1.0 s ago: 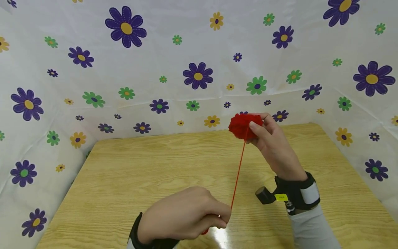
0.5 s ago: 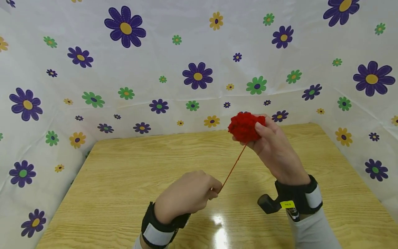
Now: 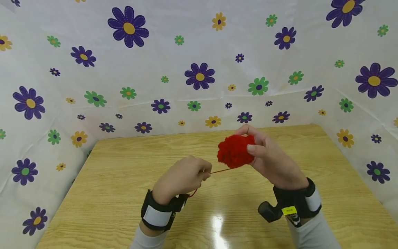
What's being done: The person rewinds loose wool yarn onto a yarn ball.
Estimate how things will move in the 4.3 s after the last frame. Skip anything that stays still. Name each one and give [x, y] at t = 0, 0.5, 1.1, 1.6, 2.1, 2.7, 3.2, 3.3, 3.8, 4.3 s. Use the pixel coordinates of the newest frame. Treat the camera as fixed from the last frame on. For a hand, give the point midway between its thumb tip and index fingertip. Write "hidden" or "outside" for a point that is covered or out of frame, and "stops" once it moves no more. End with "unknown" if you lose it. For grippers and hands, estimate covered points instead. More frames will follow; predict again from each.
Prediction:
red wool yarn ball: [236, 151] [232, 179] [231, 175] [228, 162] [228, 144] [232, 141] [237, 136] [237, 136] [242, 136] [228, 169]
left hand: [202, 173] [185, 146] [184, 147] [206, 169] [214, 178] [211, 173] [215, 175] [215, 177] [216, 176] [199, 154]
right hand: [229, 141] [222, 167] [222, 169] [219, 159] [222, 140] [228, 135] [235, 130] [235, 130] [239, 130] [224, 157]

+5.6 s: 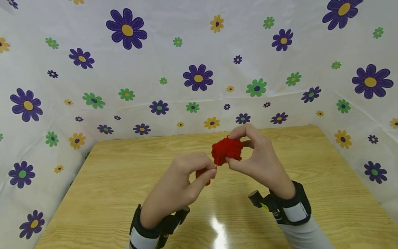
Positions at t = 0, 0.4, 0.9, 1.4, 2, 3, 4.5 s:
red wool yarn ball: [227, 151] [229, 141] [231, 142] [222, 174] [224, 178] [233, 144] [232, 159]
left hand: [208, 172] [215, 176] [214, 173] [204, 164] [199, 163] [213, 189] [201, 168]
right hand: [221, 147] [228, 139] [231, 138] [221, 164] [218, 172] [228, 140] [232, 149]

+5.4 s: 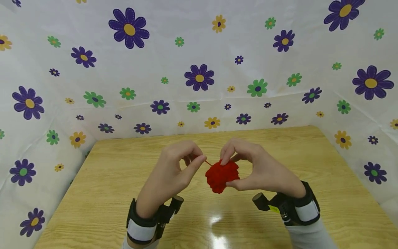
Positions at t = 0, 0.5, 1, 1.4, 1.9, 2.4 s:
red wool yarn ball: [222, 176] [221, 160] [222, 140] [220, 140] [217, 145] [222, 148]
left hand: [199, 158] [205, 159] [208, 152] [205, 154] [202, 143] [205, 146]
right hand: [217, 170] [214, 159] [220, 142] [220, 144] [218, 147] [212, 143]

